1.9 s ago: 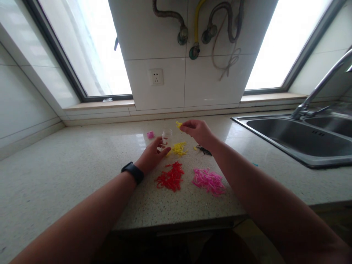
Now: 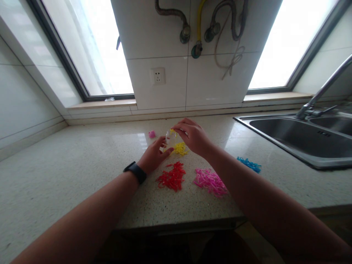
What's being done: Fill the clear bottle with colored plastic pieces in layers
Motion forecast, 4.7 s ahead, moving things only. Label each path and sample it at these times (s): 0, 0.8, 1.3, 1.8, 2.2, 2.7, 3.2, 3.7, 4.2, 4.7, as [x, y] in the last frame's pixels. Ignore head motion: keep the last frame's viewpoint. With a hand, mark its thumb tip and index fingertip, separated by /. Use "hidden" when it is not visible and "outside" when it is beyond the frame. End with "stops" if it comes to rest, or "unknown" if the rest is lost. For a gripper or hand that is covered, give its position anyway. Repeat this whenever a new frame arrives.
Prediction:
clear plastic bottle: [169, 142] [164, 141] [166, 141] [166, 141] [166, 138] [185, 133] [198, 129] [197, 129] [190, 136] [187, 142]
left hand: [172, 149]/[171, 141] [168, 145]/[165, 139] [167, 143]/[166, 139] [170, 146]/[170, 141] [168, 142]/[168, 137] [173, 147]/[176, 139] [177, 153]/[175, 146] [176, 148]/[174, 148] [172, 136]/[169, 136] [173, 133]/[169, 133]
right hand: [176, 130]/[172, 130] [178, 150]/[177, 150] [176, 150]/[175, 150] [173, 129]/[170, 129] [172, 142]/[171, 135] [186, 141]/[186, 136] [198, 135]/[200, 131] [198, 136]/[200, 131] [194, 145]/[195, 137] [192, 149]/[192, 141]

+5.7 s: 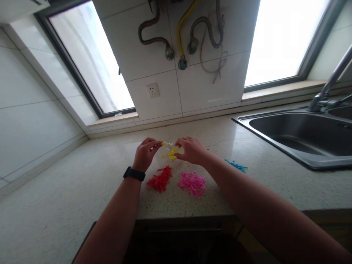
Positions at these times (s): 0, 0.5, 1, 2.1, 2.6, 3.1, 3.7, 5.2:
clear plastic bottle: [173, 147] [172, 147] [176, 144] [179, 150] [172, 151] [171, 144] [173, 141] [178, 137]
left hand: [161, 145]/[163, 143] [159, 144]/[163, 138] [161, 148]/[164, 146] [164, 152]/[165, 152] [164, 141]/[165, 142] [168, 145]/[170, 141] [172, 149]/[173, 145] [166, 149]/[166, 150]
right hand: [175, 155]/[177, 147] [175, 153]/[176, 145] [175, 150]/[177, 145] [180, 156]/[182, 149] [175, 159]/[175, 150] [171, 150]/[175, 144] [171, 145]/[173, 140] [177, 142]/[180, 138]

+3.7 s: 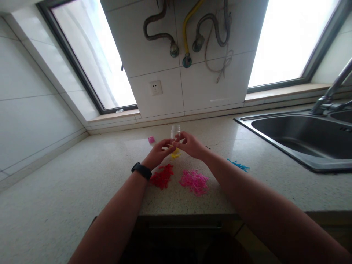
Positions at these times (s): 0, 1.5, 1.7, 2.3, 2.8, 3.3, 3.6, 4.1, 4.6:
clear plastic bottle: [175, 139] [181, 135] [180, 139] [176, 143] [176, 145] [176, 146] [175, 144] [177, 139] [175, 138]
pinch of yellow plastic pieces: hidden [169, 146] [167, 141] [164, 138] [166, 139] [168, 140] hidden hidden hidden
left hand: [174, 147]/[175, 143] [168, 147]/[168, 148] [165, 142]/[165, 144] [161, 139]/[162, 140] [163, 140]/[164, 141] [166, 141]/[167, 141] [163, 139]/[166, 137] [168, 146]/[169, 143] [173, 149]/[173, 148]
right hand: [174, 143]/[176, 138] [180, 140]/[183, 136] [180, 144]/[183, 138] [179, 150]/[180, 141] [178, 152]/[178, 143] [177, 152]/[177, 144] [177, 151]/[178, 142] [178, 147]/[180, 139] [177, 146]/[179, 139]

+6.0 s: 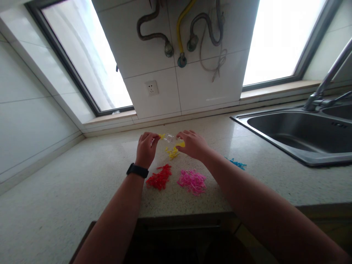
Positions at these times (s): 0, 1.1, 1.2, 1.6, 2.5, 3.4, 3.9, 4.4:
clear plastic bottle: [174, 141] [173, 143] [173, 143] [174, 143] [162, 141] [149, 142] [153, 144] [156, 144]
left hand: [159, 138]/[159, 138] [163, 140]/[163, 140] [164, 141]/[165, 140] [164, 141]/[167, 139] [163, 140]/[164, 137] [151, 139]/[151, 141] [155, 141]/[155, 143] [159, 143]/[156, 143]
right hand: [178, 147]/[178, 138] [177, 149]/[176, 140] [177, 149]/[176, 140] [176, 150]/[177, 141] [171, 143]/[172, 138] [175, 156]/[173, 154] [175, 154]/[175, 154] [177, 143]/[177, 143]

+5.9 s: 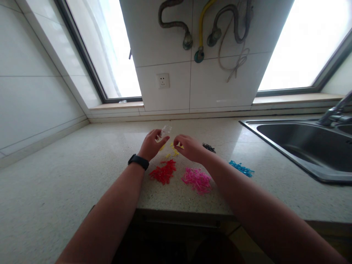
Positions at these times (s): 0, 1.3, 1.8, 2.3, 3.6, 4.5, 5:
left hand: [168, 138]/[165, 136] [164, 132]/[166, 132] [169, 138]/[168, 136] [169, 138]/[168, 136] [174, 146]/[171, 140] [174, 145]/[171, 138] [170, 139]/[167, 136]
right hand: [176, 148]/[175, 146] [176, 157]/[173, 159] [181, 139]/[173, 135] [178, 152]/[175, 147] [178, 136]/[176, 135] [182, 130]/[180, 131] [176, 148]/[177, 140]

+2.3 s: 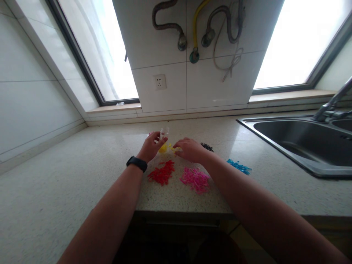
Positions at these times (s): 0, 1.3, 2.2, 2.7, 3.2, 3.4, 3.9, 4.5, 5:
left hand: [167, 139]/[165, 136] [172, 146]/[169, 141] [172, 145]/[169, 139] [168, 140]/[164, 137] stops
right hand: [176, 152]/[174, 148] [175, 136]/[174, 135] [179, 131]/[177, 132] [174, 149]/[175, 140] [175, 150]/[174, 145] [175, 149]/[172, 144] [177, 149]/[175, 148] [180, 148]/[178, 147] [182, 147]/[178, 147]

